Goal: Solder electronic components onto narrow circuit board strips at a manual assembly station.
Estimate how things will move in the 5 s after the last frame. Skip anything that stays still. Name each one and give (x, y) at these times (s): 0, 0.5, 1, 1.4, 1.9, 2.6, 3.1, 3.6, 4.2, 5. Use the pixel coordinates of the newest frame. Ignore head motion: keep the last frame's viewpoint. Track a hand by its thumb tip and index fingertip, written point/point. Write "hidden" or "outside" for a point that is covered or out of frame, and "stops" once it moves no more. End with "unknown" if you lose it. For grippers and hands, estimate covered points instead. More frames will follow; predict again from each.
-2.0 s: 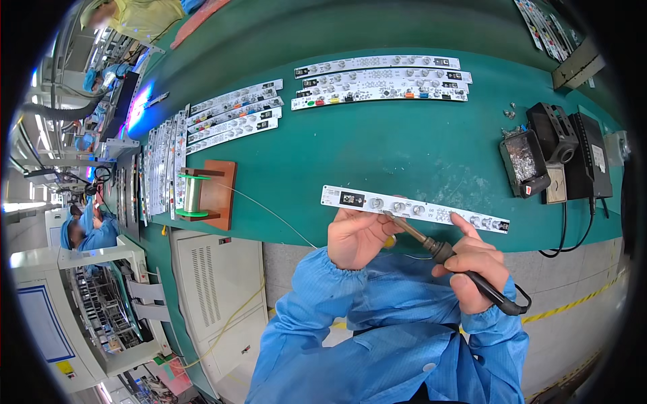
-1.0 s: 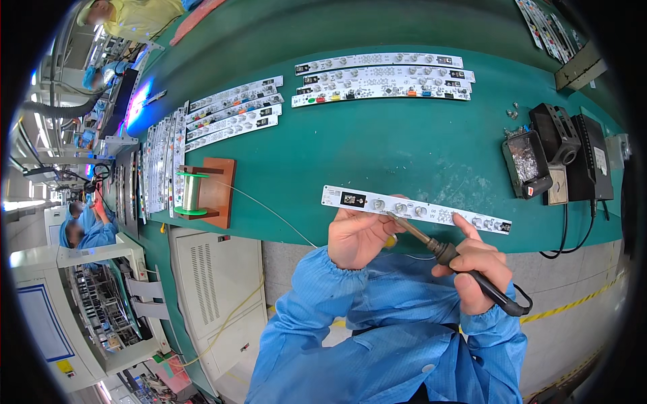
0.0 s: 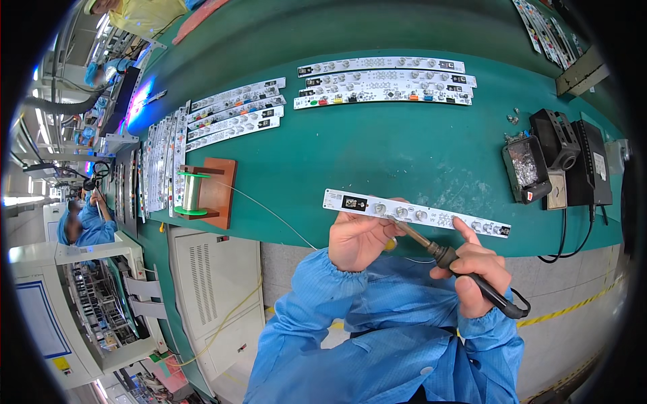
white circuit board strip: (419, 213) (418, 215) (415, 216) (416, 206) (421, 195) stops
black-handled soldering iron: (456, 264) (454, 264) (449, 267) (469, 247) (466, 210) (548, 242) (523, 254) (474, 309) (474, 308) (540, 237)
small blue connector: hidden hidden hidden hidden (385, 219) (403, 239) (423, 239) stops
left hand: (368, 215)/(384, 201) (371, 217)/(382, 199) (370, 220)/(384, 205) (370, 209)/(385, 197) (378, 224)/(381, 214) (390, 239)/(394, 230) (406, 249)/(415, 230) (411, 255)/(416, 236) stops
right hand: (459, 279)/(454, 265) (454, 281)/(450, 267) (448, 291)/(447, 270) (473, 288)/(472, 249) (447, 245)/(466, 203) (538, 258)/(554, 235) (518, 279)/(534, 247) (467, 338)/(474, 317) (467, 335)/(476, 313) (530, 247)/(543, 228)

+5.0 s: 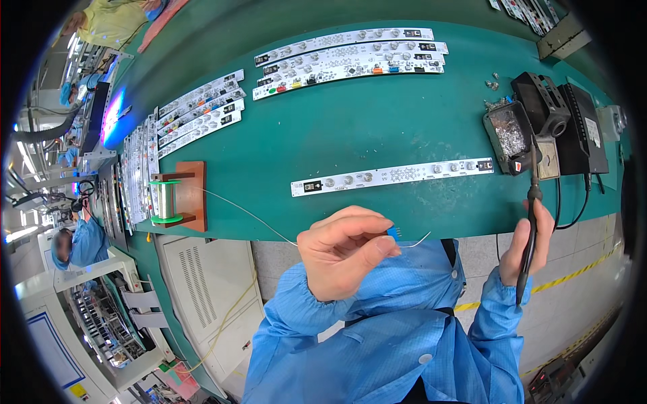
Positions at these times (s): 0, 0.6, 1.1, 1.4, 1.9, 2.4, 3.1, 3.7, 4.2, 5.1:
white circuit board strip: (394, 175) (394, 175) (394, 175) (394, 175) (394, 175) (401, 175) (337, 218) (366, 189) stops
black-handled soldering iron: (533, 210) (470, 293) (467, 291) (477, 282) (533, 207) (532, 225) (470, 226) (493, 196) (505, 213) (488, 196)
small blue connector: (392, 233) (398, 230) (396, 232) (394, 223) (358, 173) (326, 132) stops
left hand: (386, 245)/(388, 223) (387, 241)/(392, 220) (385, 243)/(391, 222) (382, 235)/(388, 215) (340, 136)/(342, 126) (372, 183)/(371, 181) (326, 210)/(343, 201) (390, 246)/(397, 236) (382, 211)/(385, 191) (382, 206)/(387, 190)
right hand: (522, 221)/(536, 200) (470, 316)/(472, 301) (465, 317)/(469, 297) (475, 310)/(483, 286) (525, 219)/(534, 196) (516, 241)/(534, 216) (445, 242)/(464, 238) (475, 209)/(486, 186) (502, 226)/(503, 203) (492, 202)/(484, 191)

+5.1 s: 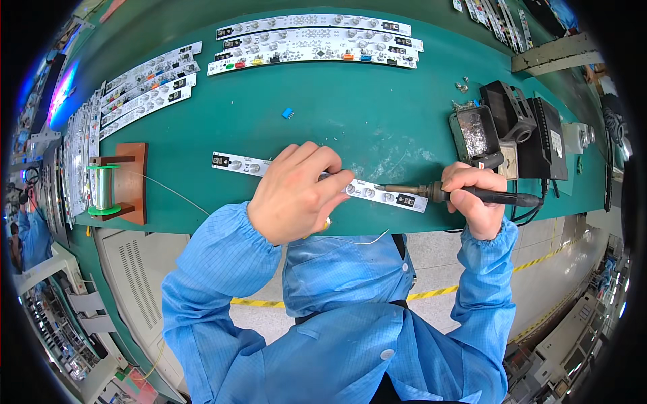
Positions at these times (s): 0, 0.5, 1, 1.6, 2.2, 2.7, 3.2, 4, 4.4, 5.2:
black-handled soldering iron: (452, 193) (451, 190) (451, 186) (453, 187) (481, 206) (458, 195) stops
right hand: (456, 199)/(447, 188) (457, 194)/(448, 184) (457, 191)/(448, 182) (458, 190)/(448, 182) (490, 219)/(487, 205) (463, 201)/(455, 188) (452, 199)/(443, 187) (460, 201)/(452, 189) stops

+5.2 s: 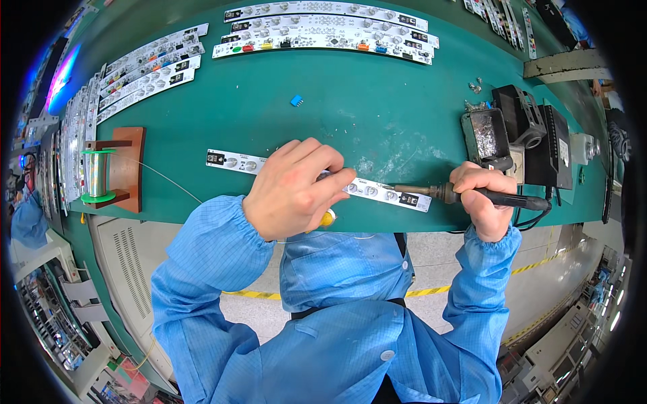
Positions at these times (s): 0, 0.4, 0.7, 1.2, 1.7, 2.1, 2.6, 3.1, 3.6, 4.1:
white circuit board strip: (319, 177) (315, 169) (316, 177) (250, 139) (252, 142) (250, 144) (250, 146) (272, 187) (381, 193) (387, 189)
black-handled soldering iron: (463, 194) (482, 191) (477, 197) (452, 229) (445, 225) (440, 223) (442, 219) (503, 220) (486, 211) (477, 199)
left hand: (334, 198)/(349, 178) (328, 193)/(343, 171) (329, 194)/(343, 175) (241, 157)/(241, 128) (244, 161)/(244, 133) (242, 162)/(241, 135) (242, 166)/(240, 136) (265, 200)/(268, 175) (379, 206)/(404, 198) (262, 109)/(268, 98)
right hand: (465, 199)/(458, 189) (489, 211)/(483, 200) (487, 208)/(478, 191) (454, 235)/(453, 219) (442, 230)/(443, 216) (438, 229)/(439, 214) (442, 221)/(443, 208) (491, 233)/(498, 213) (458, 222)/(484, 190) (440, 213)/(478, 177)

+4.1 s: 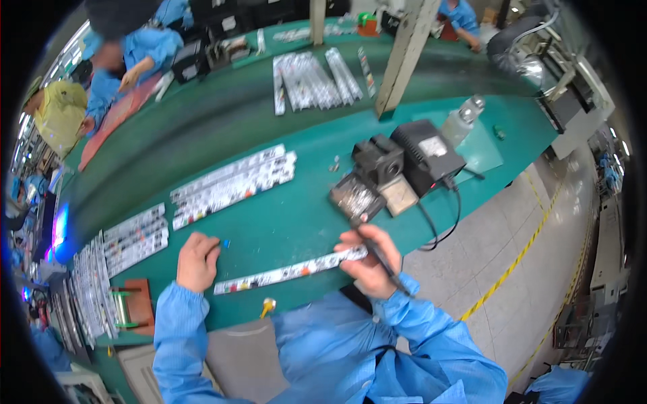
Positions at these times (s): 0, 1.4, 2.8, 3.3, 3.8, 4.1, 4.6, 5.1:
white circuit board strip: (295, 271) (285, 280) (290, 287) (292, 272) stops
black-handled soldering iron: (368, 242) (369, 251) (379, 246) (382, 242) (371, 243) stops
small blue connector: (225, 243) hidden hidden hidden hidden hidden (315, 273) (319, 272)
left hand: (214, 250)/(215, 243) (279, 292)/(290, 284) (318, 320)/(321, 310) (304, 296)/(309, 290) (295, 276)/(308, 266) (295, 276)/(306, 267) (299, 277)/(308, 268) (305, 281)/(309, 271)
right hand: (344, 267)/(359, 228) (347, 287)/(368, 251) (362, 284)/(388, 241) (359, 279)/(389, 240) (348, 278)/(371, 238) (347, 278)/(370, 238) (348, 276)/(370, 237) (350, 271)/(372, 231)

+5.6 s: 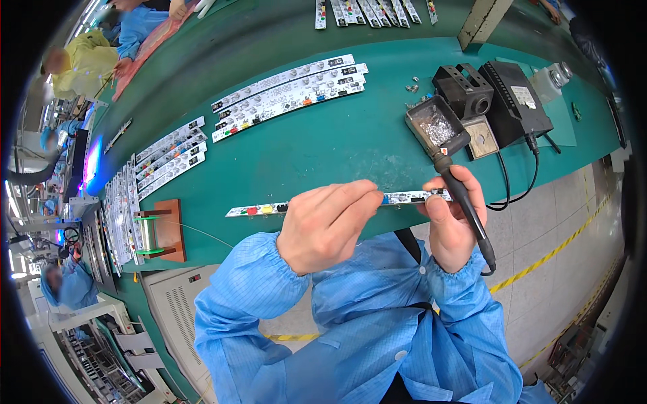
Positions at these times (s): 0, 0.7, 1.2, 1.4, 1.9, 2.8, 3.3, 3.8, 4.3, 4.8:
white circuit board strip: (342, 203) (339, 234) (342, 243) (338, 248) (350, 263) (351, 263) (352, 263) (359, 269) (348, 301) (332, 314)
black-handled soldering iron: (449, 179) (463, 200) (500, 232) (473, 275) (465, 249) (453, 245) (470, 237) (433, 232) (435, 231) (344, 251)
small blue connector: (384, 200) (383, 232) (361, 221) (361, 220) (375, 244) (377, 245) (376, 246) (377, 256) (366, 289) (350, 304)
left hand: (364, 211)/(376, 198) (360, 236)/(371, 228) (353, 232)/(362, 222) (353, 233)/(362, 224) (360, 254)/(369, 251) (360, 254)/(368, 254) (358, 256)/(366, 253) (360, 267)/(369, 258) (358, 297)/(366, 292) (343, 312)/(347, 306)
right hand: (431, 203)/(450, 165) (431, 235)/(465, 189) (484, 285)/(505, 224) (480, 317)/(490, 272) (481, 275)/(475, 246) (466, 267)/(459, 247) (485, 263)/(477, 237) (421, 264)/(428, 246) (428, 271)/(432, 241) (357, 261)/(339, 259)

